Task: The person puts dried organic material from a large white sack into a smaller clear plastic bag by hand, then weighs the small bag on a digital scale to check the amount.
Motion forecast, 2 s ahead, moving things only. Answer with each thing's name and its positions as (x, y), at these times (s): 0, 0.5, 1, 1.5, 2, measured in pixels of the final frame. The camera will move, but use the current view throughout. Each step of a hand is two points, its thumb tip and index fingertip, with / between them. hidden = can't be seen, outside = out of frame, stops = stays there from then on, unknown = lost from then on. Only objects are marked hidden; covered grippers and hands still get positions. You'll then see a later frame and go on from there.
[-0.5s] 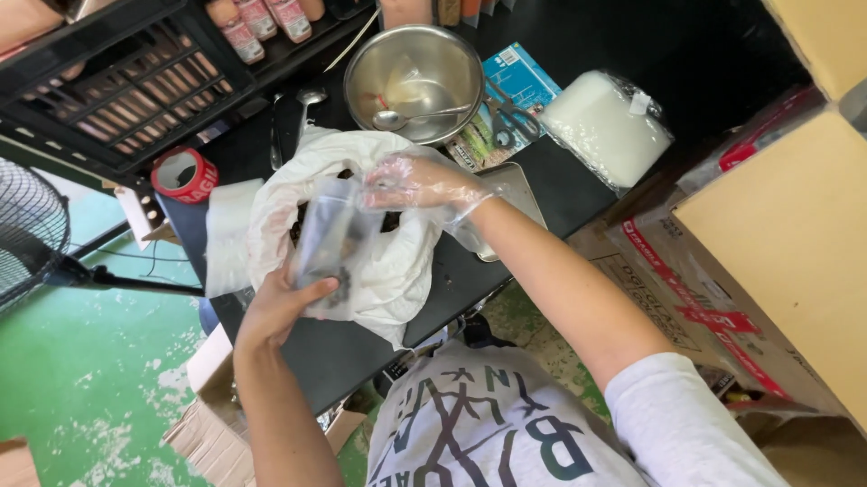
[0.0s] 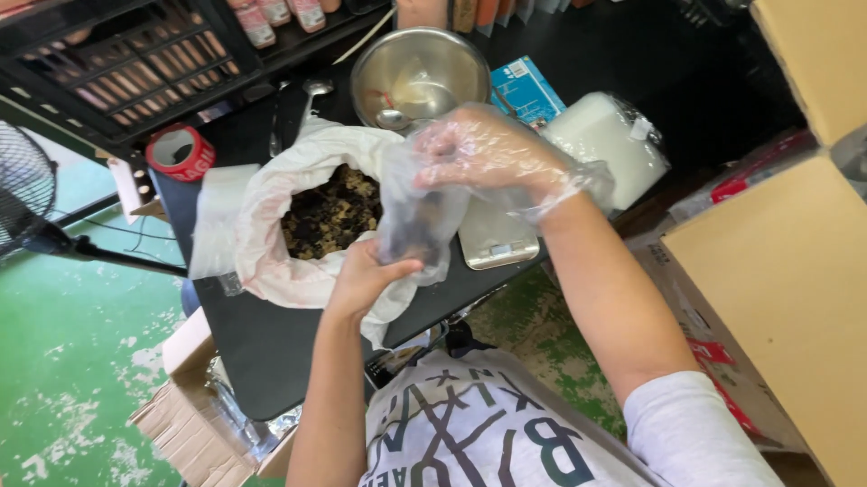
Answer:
small clear plastic bag with dried material: (417, 210) (503, 193) (504, 200) (498, 195) (493, 197)
left hand: (426, 270)/(415, 253) (466, 265)/(444, 221) (454, 267)/(448, 229) (449, 263)/(448, 232) (439, 265)/(436, 234)
right hand: (414, 186)/(439, 181) (508, 190)/(514, 192) (524, 161)/(527, 150) (504, 163)/(506, 133) (499, 154)/(509, 151)

